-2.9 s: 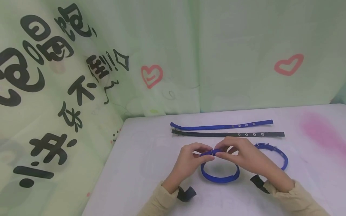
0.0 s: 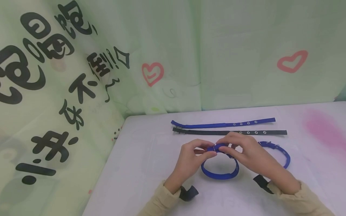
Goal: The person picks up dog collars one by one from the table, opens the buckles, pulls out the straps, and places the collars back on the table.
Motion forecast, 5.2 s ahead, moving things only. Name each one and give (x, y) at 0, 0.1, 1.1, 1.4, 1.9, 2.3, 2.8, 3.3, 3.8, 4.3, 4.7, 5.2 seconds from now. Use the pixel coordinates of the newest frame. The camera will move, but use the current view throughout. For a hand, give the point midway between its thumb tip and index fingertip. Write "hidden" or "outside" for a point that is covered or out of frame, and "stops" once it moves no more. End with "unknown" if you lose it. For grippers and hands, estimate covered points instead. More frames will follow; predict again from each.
right hand: (222, 147) (222, 146) (224, 145) (222, 147) (223, 151) (222, 149) (225, 142) (227, 141) (224, 145) (223, 144) (225, 143) (228, 143)

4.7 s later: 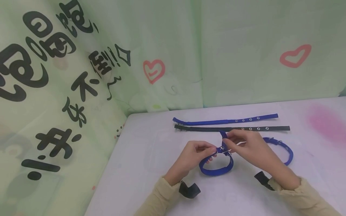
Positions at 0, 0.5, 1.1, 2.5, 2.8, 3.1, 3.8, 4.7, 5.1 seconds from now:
blue dog collar: (217, 158) (217, 154) (219, 158) (214, 163) (215, 161) (216, 160) (214, 158) (213, 152) (214, 153)
left hand: (220, 149) (220, 146) (223, 148) (221, 152) (221, 151) (221, 150) (218, 149) (211, 140) (210, 139)

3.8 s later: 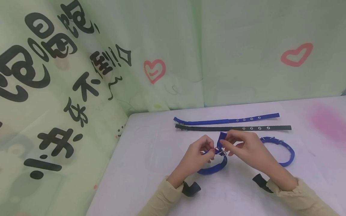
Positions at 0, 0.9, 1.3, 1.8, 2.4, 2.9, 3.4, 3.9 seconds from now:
left hand: (219, 148) (211, 139) (211, 139) (212, 139) (208, 136) (211, 137) (209, 136) (206, 134)

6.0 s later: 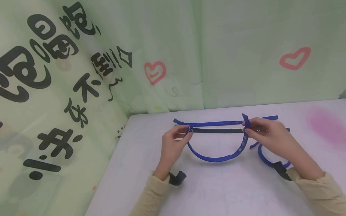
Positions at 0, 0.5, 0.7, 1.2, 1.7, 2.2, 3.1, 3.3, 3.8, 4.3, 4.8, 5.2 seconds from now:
blue dog collar: (219, 158) (220, 150) (223, 149) (225, 142) (226, 141) (229, 141) (229, 139) stops
left hand: (195, 130) (189, 127) (188, 127) (183, 126) (182, 127) (180, 131) (181, 131) (182, 132) (183, 134) (182, 136) (184, 135) (185, 136)
right hand: (248, 129) (256, 126) (258, 124) (265, 124) (270, 126) (274, 131) (277, 135) stops

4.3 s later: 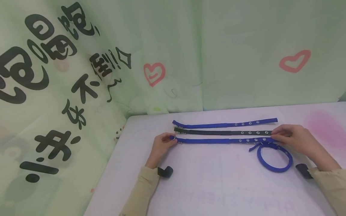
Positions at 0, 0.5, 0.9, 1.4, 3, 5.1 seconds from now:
left hand: (181, 137) (183, 137) (184, 138) (189, 132) (188, 139) (185, 139)
right hand: (273, 136) (275, 137) (275, 136) (273, 136) (283, 137) unknown

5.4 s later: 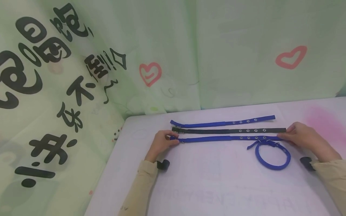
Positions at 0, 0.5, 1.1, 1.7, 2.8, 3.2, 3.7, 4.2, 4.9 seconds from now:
blue dog collar: (272, 155) (272, 155) (272, 155) (272, 155) (272, 156) (271, 157) (261, 156) (249, 156) (232, 154)
left hand: (184, 138) (184, 139) (189, 134) (221, 144) (258, 148) (258, 151) (250, 150) (238, 149) (222, 146)

